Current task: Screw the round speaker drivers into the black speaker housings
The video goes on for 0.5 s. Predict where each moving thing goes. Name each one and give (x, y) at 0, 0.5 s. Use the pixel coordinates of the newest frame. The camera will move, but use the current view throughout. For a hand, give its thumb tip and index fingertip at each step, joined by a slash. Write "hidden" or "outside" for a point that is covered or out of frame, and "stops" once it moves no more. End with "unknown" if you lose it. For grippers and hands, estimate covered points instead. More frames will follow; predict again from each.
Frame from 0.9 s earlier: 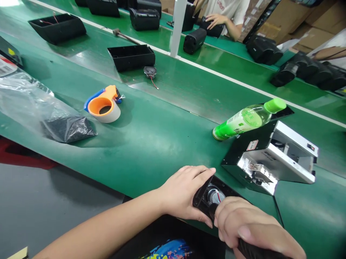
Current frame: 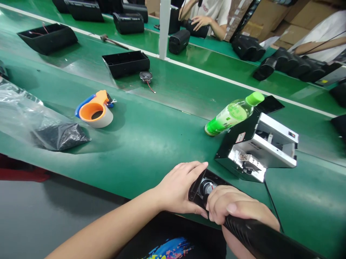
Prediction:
black electric screwdriver: (262, 237) outside
black speaker housing with two drivers: (212, 193) (223, 201)
left hand: (209, 220)/(208, 164) (197, 209)/(199, 164)
right hand: (244, 222)/(231, 216) outside

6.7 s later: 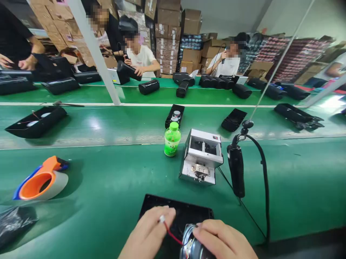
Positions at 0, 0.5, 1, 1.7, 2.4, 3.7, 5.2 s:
black speaker housing: (177, 223) (175, 221) (171, 221) stops
round speaker driver with red wire: hidden (191, 224) (186, 217) (189, 223) (187, 220) (189, 220) (187, 218)
left hand: (168, 246)/(171, 213) (156, 249)/(143, 201) (155, 243)/(148, 194) (157, 241)/(149, 193) stops

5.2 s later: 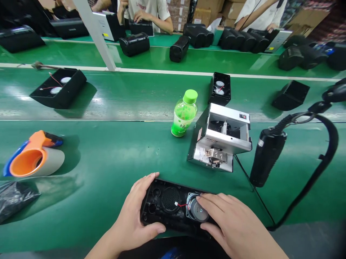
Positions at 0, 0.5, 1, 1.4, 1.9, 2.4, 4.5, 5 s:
black electric screwdriver: (267, 156) (267, 156) (267, 156) (263, 149) outside (325, 138) hidden hidden
black speaker housing: (180, 209) (178, 208) (179, 208) (170, 193) (175, 201) (172, 195) stops
round speaker driver with red wire: (197, 207) (197, 207) (200, 207) (200, 207) (189, 199) (187, 195) (189, 192) (190, 195)
left hand: (164, 229)/(154, 176) (163, 227)/(154, 177) (159, 226)/(150, 177) (149, 202)/(139, 166) (179, 200)/(183, 190) (190, 199)/(187, 188) (194, 224)/(193, 223) (180, 202)/(186, 189)
right hand: (205, 217)/(197, 201) (208, 218)/(197, 204) (231, 210)/(230, 195) (252, 154)/(265, 141) unknown

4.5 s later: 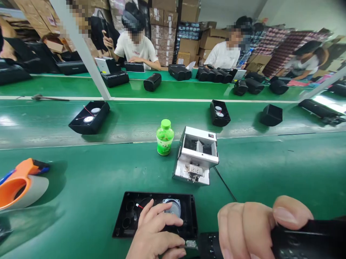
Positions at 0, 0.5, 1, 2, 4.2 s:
black electric screwdriver: hidden (264, 215) (246, 198) (222, 176) (263, 179)
black speaker housing: (155, 216) (156, 217) (156, 217) (157, 217) (161, 207)
left hand: (177, 245)/(177, 244) (165, 223)/(169, 206) (175, 223)/(174, 205) (172, 218)/(174, 206) (174, 205)/(171, 202)

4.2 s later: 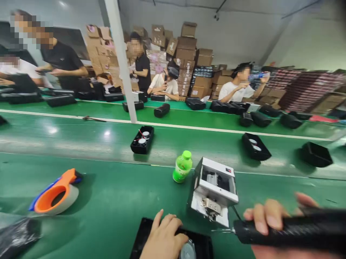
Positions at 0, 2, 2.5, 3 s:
black electric screwdriver: (292, 232) outside outside outside
black speaker housing: (173, 245) (172, 254) stops
left hand: (188, 246)/(184, 240) outside/(190, 247) stops
right hand: outside/(289, 201) outside/(248, 256) unknown

